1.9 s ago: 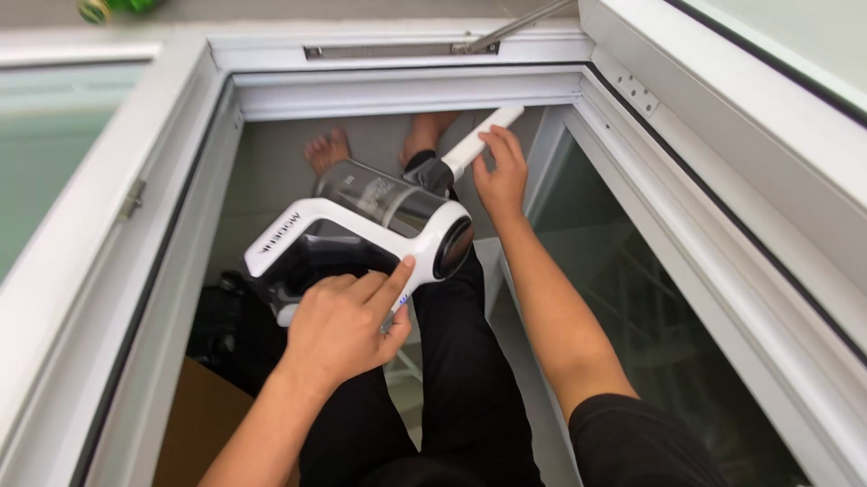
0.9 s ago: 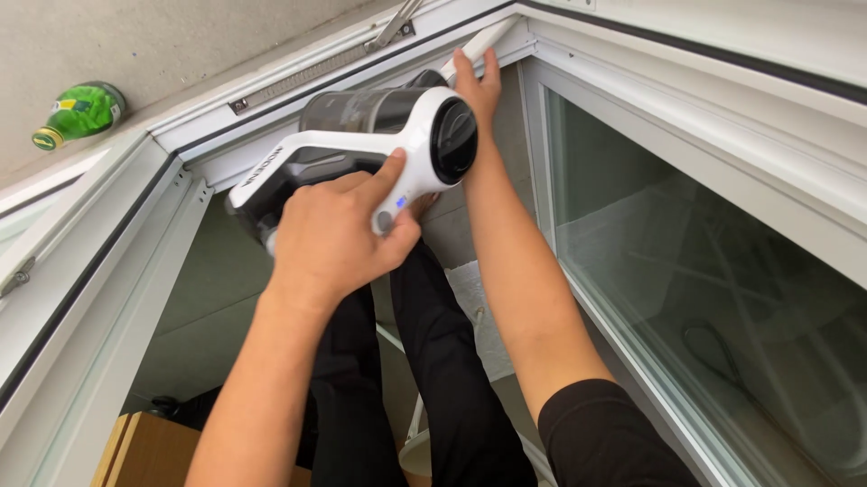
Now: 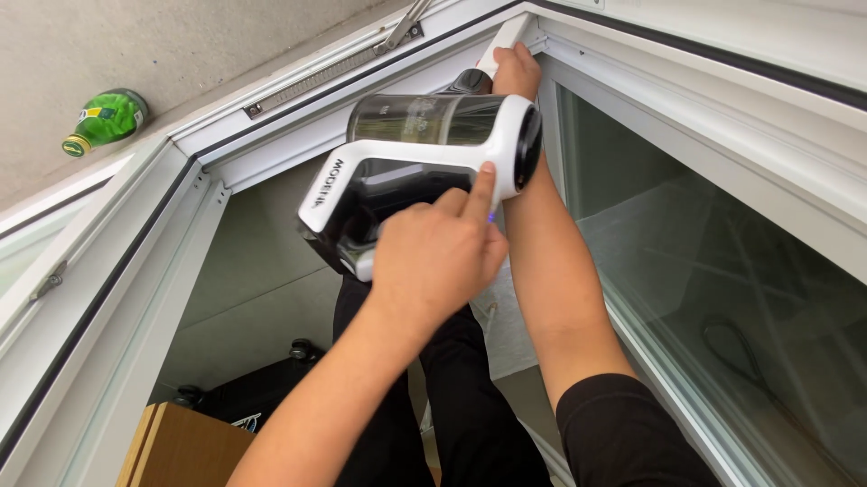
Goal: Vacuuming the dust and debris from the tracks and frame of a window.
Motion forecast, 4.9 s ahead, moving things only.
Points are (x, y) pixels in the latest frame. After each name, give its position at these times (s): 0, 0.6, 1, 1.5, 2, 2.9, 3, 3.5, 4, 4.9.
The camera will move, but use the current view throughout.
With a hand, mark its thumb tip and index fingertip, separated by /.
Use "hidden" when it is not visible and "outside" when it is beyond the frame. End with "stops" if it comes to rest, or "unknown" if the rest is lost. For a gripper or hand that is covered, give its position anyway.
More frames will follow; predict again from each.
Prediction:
white and black handheld vacuum cleaner: (433, 152) (399, 195) (398, 102) (433, 153) (445, 155) (419, 209) (421, 197) (427, 192) (422, 186) (447, 218)
left hand: (484, 226)/(484, 163) (434, 254)/(431, 199) (442, 191)/(447, 124) (489, 239)/(498, 177) (501, 236)/(514, 159) (458, 285)/(452, 211) (460, 276)/(457, 200) (472, 269)/(465, 190) (453, 259)/(453, 182) (500, 293)/(497, 217)
right hand: (498, 48)/(494, 39) (470, 85)/(483, 68) (494, 55)/(493, 52) (505, 66)/(497, 60) (506, 72)/(497, 71) (472, 107)/(472, 90) (477, 101)/(479, 83) (482, 99)/(478, 88) (489, 98)/(484, 93) (490, 113)/(484, 102)

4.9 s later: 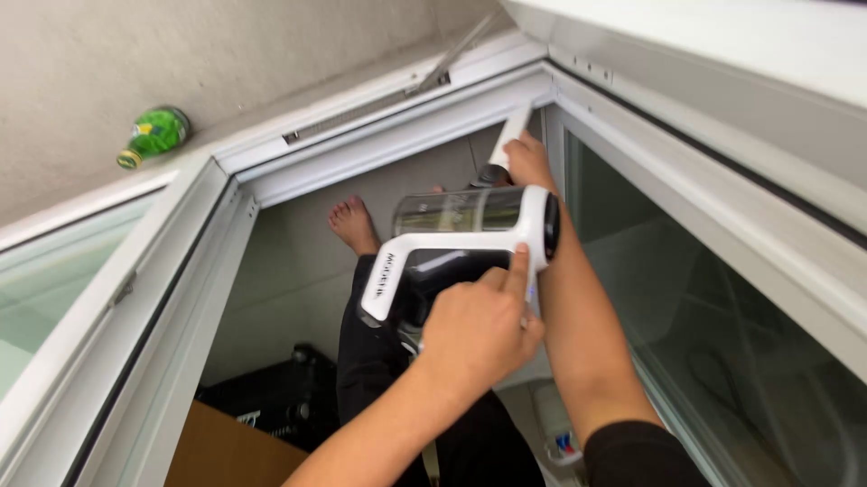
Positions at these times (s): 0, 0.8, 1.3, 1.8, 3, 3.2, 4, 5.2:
white and black handheld vacuum cleaner: (467, 239) (325, 345) (325, 376) (382, 388) (280, 369) (325, 359) (239, 377) (94, 352)
left hand: (523, 313)/(521, 243) (350, 437)/(330, 376) (349, 473)/(299, 433) (421, 427)/(386, 392) (266, 379)/(286, 336) (318, 362)/(307, 327) (222, 392)/(242, 346) (104, 371)/(176, 315)
right hand: (508, 142)/(502, 132) (350, 224)/(365, 202) (338, 301)/(338, 276) (454, 481)/(408, 419) (348, 432)/(326, 387) (390, 419)/(378, 376) (316, 431)/(294, 383) (155, 420)/(77, 385)

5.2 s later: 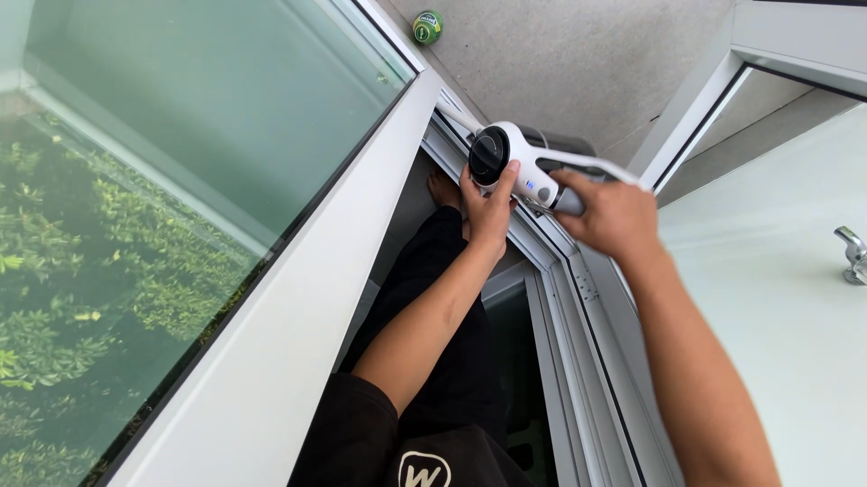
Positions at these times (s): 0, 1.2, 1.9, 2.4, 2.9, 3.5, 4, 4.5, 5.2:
white and black handheld vacuum cleaner: (518, 162) (523, 155) (514, 140) (503, 146) (495, 115) (528, 161) (518, 187) (523, 191) (497, 119)
left hand: (511, 170)/(478, 163) (458, 254)/(427, 232) (468, 256)/(439, 232) (469, 257)/(439, 233) (470, 257)/(439, 233) (473, 257)/(443, 233) (493, 231)/(466, 216) (524, 198)/(492, 174) (483, 128)/(469, 125)
right hand: (551, 222)/(548, 184) (555, 211)/(557, 169) (530, 204)/(540, 167) (525, 205)/(531, 168) (518, 182)/(523, 143) (540, 221)/(551, 188) (538, 251)/(550, 216) (562, 254)/(561, 208) (549, 168)/(542, 128)

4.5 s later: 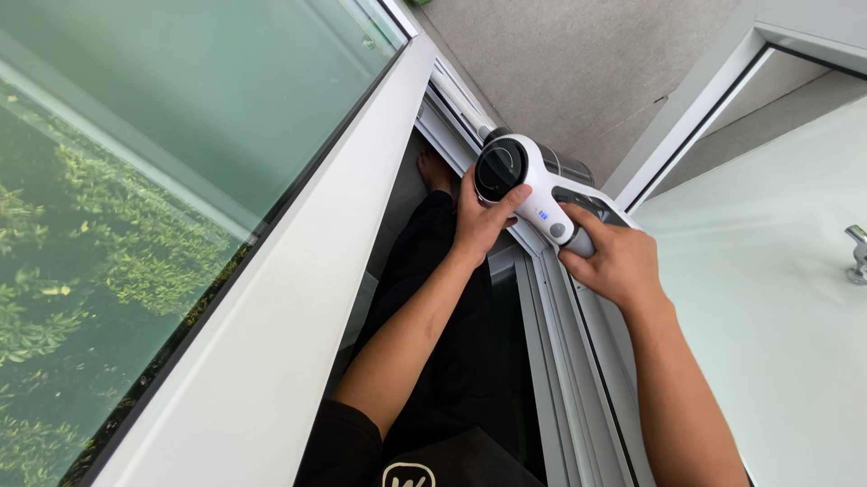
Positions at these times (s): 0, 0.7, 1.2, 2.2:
white and black handheld vacuum cleaner: (526, 181) (502, 99) (511, 126) (515, 139)
left hand: (527, 191)/(492, 159) (486, 110)/(469, 103) (487, 149)/(481, 131) (486, 162)/(475, 140)
right hand: (564, 253)/(566, 204) (558, 160)/(553, 113) (555, 197)/(546, 149) (547, 209)/(541, 161)

